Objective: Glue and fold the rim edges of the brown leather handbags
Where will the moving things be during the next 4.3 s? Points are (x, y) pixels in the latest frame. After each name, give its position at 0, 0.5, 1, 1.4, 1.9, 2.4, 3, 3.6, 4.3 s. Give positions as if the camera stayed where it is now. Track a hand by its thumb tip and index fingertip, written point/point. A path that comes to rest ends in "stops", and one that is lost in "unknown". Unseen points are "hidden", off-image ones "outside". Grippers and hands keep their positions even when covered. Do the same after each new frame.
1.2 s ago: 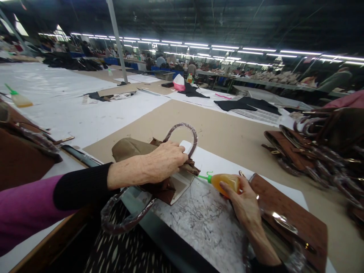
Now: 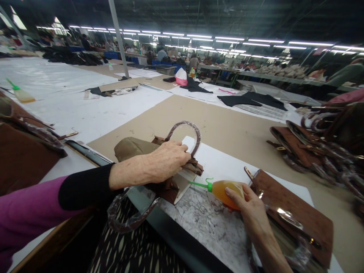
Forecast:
glue bottle with green nozzle: (227, 193) (227, 202) (226, 213) (230, 216) (224, 222) (224, 221) (230, 211) (226, 193) (229, 217)
right hand: (227, 186)/(227, 186) (227, 195)/(225, 193) (225, 207)/(223, 202) (231, 207)/(226, 204) (226, 211)/(219, 208) (226, 211)/(222, 210) (230, 205)/(231, 199) (224, 189)/(230, 188) (229, 207)/(227, 206)

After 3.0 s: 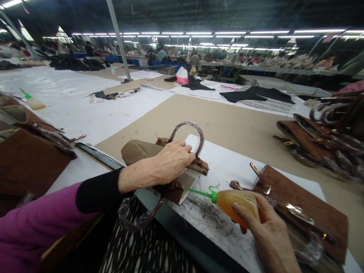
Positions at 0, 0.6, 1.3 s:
glue bottle with green nozzle: (236, 206) (232, 189) (236, 212)
right hand: (236, 200)/(237, 194) (230, 185)/(236, 184) (235, 203)/(233, 201)

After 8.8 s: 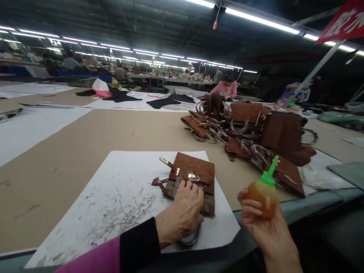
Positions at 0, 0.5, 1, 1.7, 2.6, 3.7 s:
glue bottle with green nozzle: (263, 196) (255, 190) (229, 151) (167, 139) (160, 143) (148, 151)
brown leather handbag: (191, 182) (195, 183) (158, 192) (103, 201) outside (75, 199)
left hand: (205, 216)/(203, 197) (188, 158)/(181, 168) (111, 140)/(101, 144) (79, 166)/(79, 160) (19, 241)/outside (121, 178)/(105, 158)
right hand: (267, 200)/(255, 189) (260, 190)/(246, 182) (236, 146)/(219, 143) (178, 133)/(160, 135) (162, 132)/(164, 133) (150, 138)/(151, 140)

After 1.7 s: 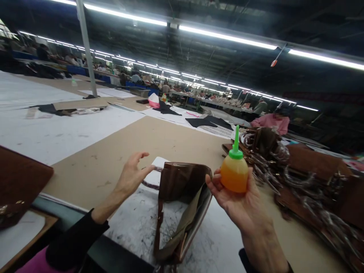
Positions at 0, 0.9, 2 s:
glue bottle with green nozzle: (234, 171) (240, 177) (227, 180)
brown leather handbag: (182, 209) (168, 214) (172, 199)
left hand: (156, 167)/(154, 161) (131, 213)/(122, 219) (176, 189)/(161, 163)
right hand: (246, 168)/(229, 165) (257, 172)/(239, 166) (243, 173)/(223, 168)

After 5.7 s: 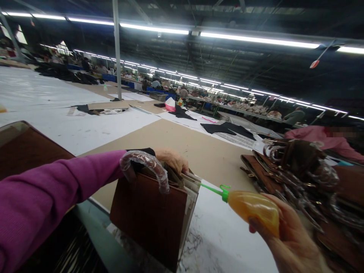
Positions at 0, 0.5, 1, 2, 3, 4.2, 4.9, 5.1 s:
glue bottle with green nozzle: (252, 211) (249, 218) (244, 223) (230, 257) (231, 228) (216, 230) (218, 231) (215, 234)
brown leather handbag: (155, 212) (156, 211) (156, 210) (156, 209) (163, 192) (154, 213) (153, 214) (152, 216)
left hand: (178, 183)/(181, 182) (177, 183)/(180, 185) (177, 184)/(180, 185) (178, 186)/(180, 188) (180, 178)/(181, 184) (166, 201)/(171, 202) (161, 203)/(169, 203) (164, 203)/(169, 205)
right hand: (253, 217)/(261, 198) (251, 220)/(256, 203) (247, 225)/(251, 208) (231, 267)/(234, 239) (233, 229)/(232, 219) (217, 227)/(219, 222) (219, 228)/(221, 222) (216, 231)/(220, 224)

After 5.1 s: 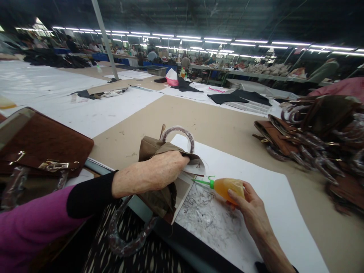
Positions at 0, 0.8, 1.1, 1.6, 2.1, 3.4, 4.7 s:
glue bottle with green nozzle: (228, 190) (226, 199) (224, 206) (222, 224) (226, 226) (224, 220) hidden
brown leather handbag: (168, 179) (166, 178) (167, 178) (165, 178) (165, 178) (167, 177) (174, 160)
left hand: (178, 169)/(182, 170) (178, 170)/(183, 171) (179, 169)/(183, 170) (179, 168)/(184, 168) (180, 167)/(183, 170) (180, 167)/(180, 169) (187, 151)/(189, 148)
right hand: (229, 188)/(232, 183) (228, 196)/(226, 191) (226, 203)/(223, 196) (224, 223)/(220, 211) (227, 221)/(223, 213) (224, 221)/(230, 210) unknown

